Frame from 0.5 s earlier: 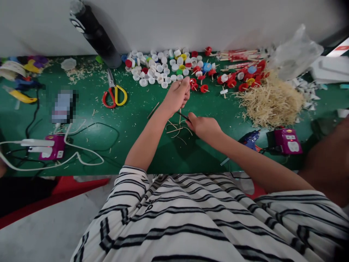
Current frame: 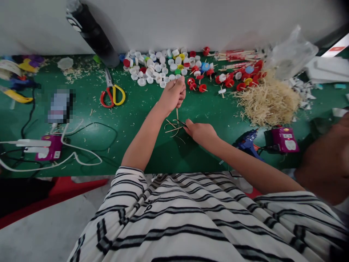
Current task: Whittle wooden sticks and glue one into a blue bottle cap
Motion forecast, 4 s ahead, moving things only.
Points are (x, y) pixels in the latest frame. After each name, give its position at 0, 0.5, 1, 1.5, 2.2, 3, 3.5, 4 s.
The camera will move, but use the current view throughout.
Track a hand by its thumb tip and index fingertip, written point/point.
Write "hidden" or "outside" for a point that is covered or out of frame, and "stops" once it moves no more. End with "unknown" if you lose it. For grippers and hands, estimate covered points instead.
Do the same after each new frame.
wooden stick: (177, 114) (178, 114) (180, 115) (184, 122) (188, 118) (193, 137) (191, 135) (203, 134)
black and red utility knife: (185, 125) (184, 127) (185, 120) (189, 126) (207, 130) (211, 133) (211, 141) (223, 143)
left hand: (187, 69)/(180, 91) (188, 70)/(182, 93) (196, 70)/(189, 96) (204, 86)/(194, 108) (206, 89)/(195, 108) (185, 123)/(193, 134) (170, 156)/(176, 148) (154, 168)/(154, 169)
right hand: (185, 128)/(188, 126) (186, 131)/(188, 128) (185, 123)/(188, 121) (189, 128)/(192, 126) (205, 133)/(209, 132) (201, 140)/(201, 133) (204, 145)/(203, 144) (211, 148)/(211, 146)

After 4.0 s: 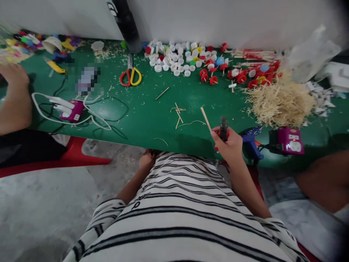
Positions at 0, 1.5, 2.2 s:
wooden stick: (206, 119) (213, 121) (187, 122)
black and red utility knife: (224, 130) (230, 130) (199, 127)
left hand: (155, 151)/(155, 152) (174, 127)/(173, 129) (184, 109)/(188, 111)
right hand: (211, 132)/(212, 133) (216, 132)/(218, 133) (193, 129)/(194, 131)

